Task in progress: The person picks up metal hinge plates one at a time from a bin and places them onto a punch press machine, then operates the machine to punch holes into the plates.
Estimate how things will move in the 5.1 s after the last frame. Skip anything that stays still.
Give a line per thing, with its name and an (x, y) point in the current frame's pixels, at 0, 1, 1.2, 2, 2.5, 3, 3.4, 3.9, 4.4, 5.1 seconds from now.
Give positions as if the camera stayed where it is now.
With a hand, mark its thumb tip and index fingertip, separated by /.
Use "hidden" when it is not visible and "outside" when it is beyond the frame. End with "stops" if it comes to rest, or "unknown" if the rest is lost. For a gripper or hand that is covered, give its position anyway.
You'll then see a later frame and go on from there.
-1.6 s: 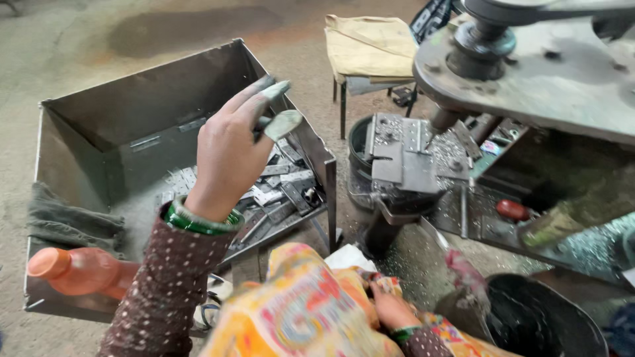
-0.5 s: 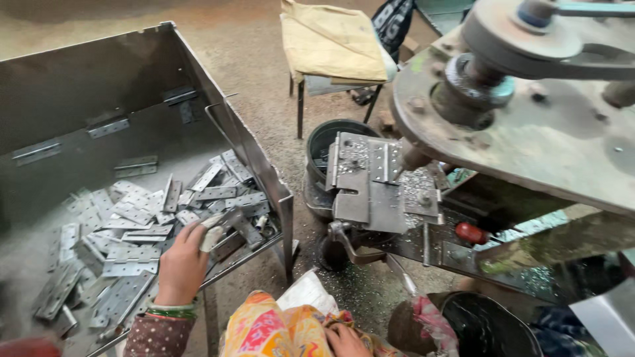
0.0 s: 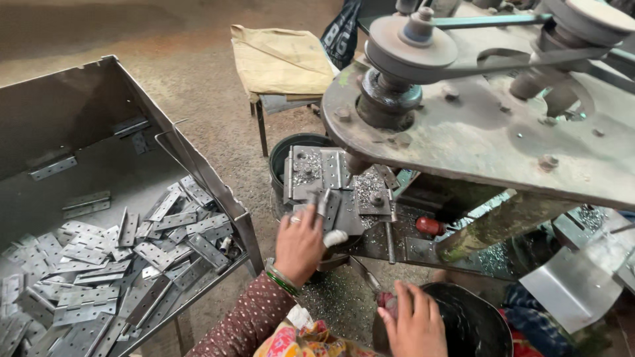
press lever with cloth-wrapped handle: (380, 295) (371, 304) (376, 295) (373, 300) (372, 301) (375, 300) (371, 309) (381, 295) stops
metal hinge plate: (337, 170) (336, 160) (333, 162) (332, 157) (333, 151) hidden hidden hidden hidden hidden
metal hinge plate: (328, 208) (338, 192) (334, 195) (334, 188) (336, 182) (336, 174) (336, 170) (347, 226) (324, 202) (337, 198)
left hand: (320, 233)/(317, 212) (336, 226)/(334, 212) (336, 227)/(332, 213) (337, 216)/(332, 211) (335, 213)/(332, 206) (331, 210)/(330, 206) (333, 200)/(331, 200) (335, 252)/(335, 237) (338, 224)/(337, 211) (337, 219)/(333, 204)
right hand: (381, 311)/(395, 286) (370, 333)/(384, 307) (387, 336)/(400, 310) (378, 326)/(392, 305) (377, 333)/(390, 312) (389, 332)/(395, 309) (375, 335)/(385, 310) (384, 326)/(400, 308) stops

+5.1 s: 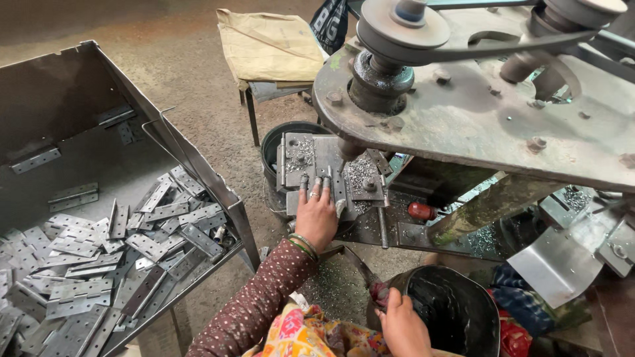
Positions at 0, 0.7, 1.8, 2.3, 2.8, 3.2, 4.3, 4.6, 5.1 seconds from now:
metal hinge plate: (331, 186) (333, 176) (327, 153) (340, 159) (340, 159) (340, 159) (329, 150) (328, 146) (328, 138)
metal hinge plate: (145, 247) (145, 247) (145, 247) (145, 247) (139, 251) (142, 244) (330, 187) (330, 182) (331, 172)
left hand: (331, 208)/(327, 193) (333, 200)/(327, 199) (323, 201)/(321, 200) (170, 254)/(153, 250) (160, 256)/(143, 252) (150, 259)/(130, 254) (335, 211)/(329, 198) (333, 213)/(328, 199) (329, 202)/(328, 192)
right hand: (380, 314)/(396, 295) (370, 322)/(387, 296) (382, 321)/(386, 302) (374, 307)/(381, 289) (379, 306)/(390, 287) (384, 312)/(399, 293) (381, 313)/(396, 290) (371, 325)/(387, 299) (374, 323)/(389, 305)

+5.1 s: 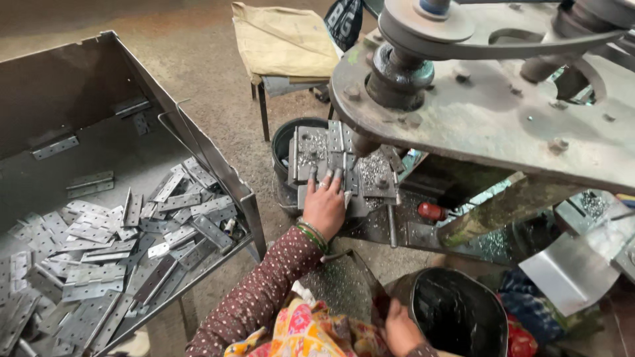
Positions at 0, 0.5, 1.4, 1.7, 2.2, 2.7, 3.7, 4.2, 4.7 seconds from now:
metal hinge plate: (342, 171) (343, 165) (356, 220) (340, 193) (342, 197) (345, 200) (343, 174) (342, 171) (340, 167)
left hand: (339, 199)/(339, 190) (336, 194)/(336, 189) (342, 236)/(346, 219) (354, 206)/(353, 200) (335, 210)/(336, 196) (346, 230)/(340, 216) (342, 200)/(338, 192) (340, 206)/(339, 196) (336, 196)/(334, 192)
right hand: (378, 323)/(393, 307) (376, 326)/(394, 306) (388, 316)/(403, 292) (386, 315)/(403, 293) (388, 316)/(403, 292) (389, 316)/(403, 291) (384, 326)/(397, 297) (370, 331)/(391, 300) (369, 332)/(391, 299)

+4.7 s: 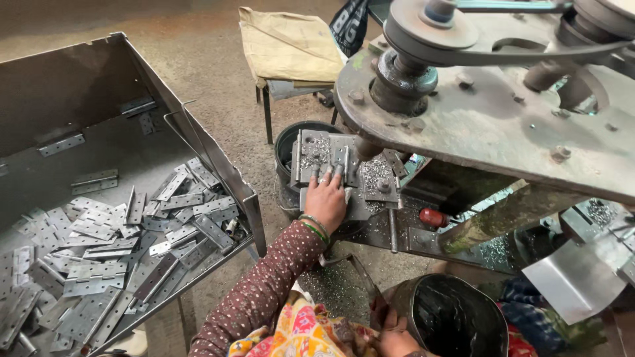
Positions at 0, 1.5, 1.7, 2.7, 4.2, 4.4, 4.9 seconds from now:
press lever with cloth-wrapped handle: (376, 296) (387, 288) (387, 287) (381, 293) (382, 284) (378, 291) (377, 298)
metal hinge plate: (344, 165) (346, 158) (346, 158) (344, 147) hidden hidden hidden
dark metal hinge plate: (156, 278) (152, 232) (266, 202) (347, 182) (343, 160) stops
left hand: (340, 194)/(338, 189) (167, 255)/(165, 231) (253, 223)/(254, 204) (351, 212)/(343, 205) (339, 197)/(337, 193) (340, 187)/(338, 186) (340, 192)/(338, 192)
right hand: (372, 330)/(394, 298) (390, 312)/(411, 299) (390, 311)/(411, 297) (388, 323)/(400, 306) (391, 327)/(411, 298) (384, 325)/(398, 296) (374, 324)/(385, 299)

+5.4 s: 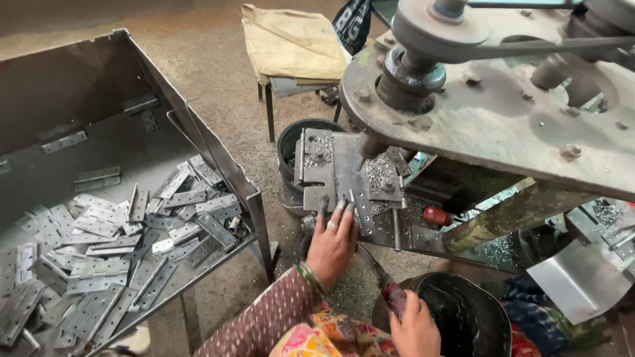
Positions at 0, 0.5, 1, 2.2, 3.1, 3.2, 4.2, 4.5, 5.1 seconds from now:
dark metal hinge plate: (356, 211) (352, 186) (349, 186) (347, 161) (348, 155) (348, 155) (348, 155) (348, 155) (352, 143)
metal hinge plate: hidden hidden hidden hidden hidden hidden (288, 186) (355, 197) (352, 179)
left hand: (354, 234)/(353, 219) (359, 213)/(359, 192) (367, 207)/(348, 188) (349, 190)/(346, 180) (264, 225)/(250, 210) (199, 237)/(186, 226) (281, 206)/(273, 181) (346, 223)/(348, 199) (357, 204)/(348, 192)
right hand: (389, 314)/(406, 292) (390, 313)/(405, 289) (390, 313)/(405, 292) (368, 327)/(391, 299) (395, 302)/(413, 288) (392, 298)/(411, 283) (393, 312)/(411, 294) (391, 314)/(408, 292) (396, 325)/(411, 297)

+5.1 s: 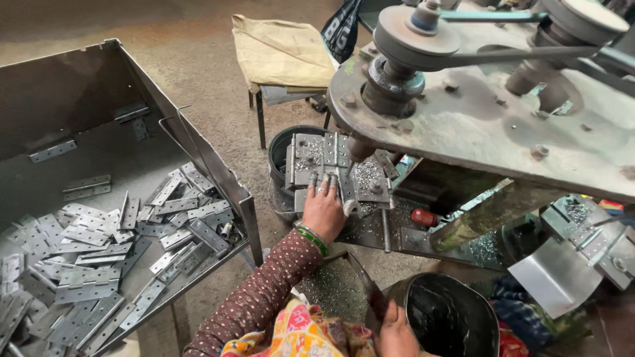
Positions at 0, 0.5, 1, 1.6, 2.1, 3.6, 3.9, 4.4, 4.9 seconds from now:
metal hinge plate: (337, 184) (340, 188) (336, 175) (334, 174) (334, 166) (340, 197) (334, 182) (340, 196) (338, 185)
left hand: (343, 208)/(334, 197) (346, 210)/(336, 205) (336, 210)/(334, 206) (331, 200)/(328, 198) (330, 195)/(329, 194) (339, 238)/(333, 229) (340, 210)/(331, 208) (338, 225)/(334, 219) (338, 217)/(333, 211)
right hand: (385, 327)/(399, 299) (362, 335)/(389, 297) (368, 335)/(388, 305) (371, 321)/(393, 290) (377, 334)/(405, 297) (382, 318)/(397, 295) (381, 316)/(398, 293) (382, 317)/(398, 295) (375, 324)/(394, 302)

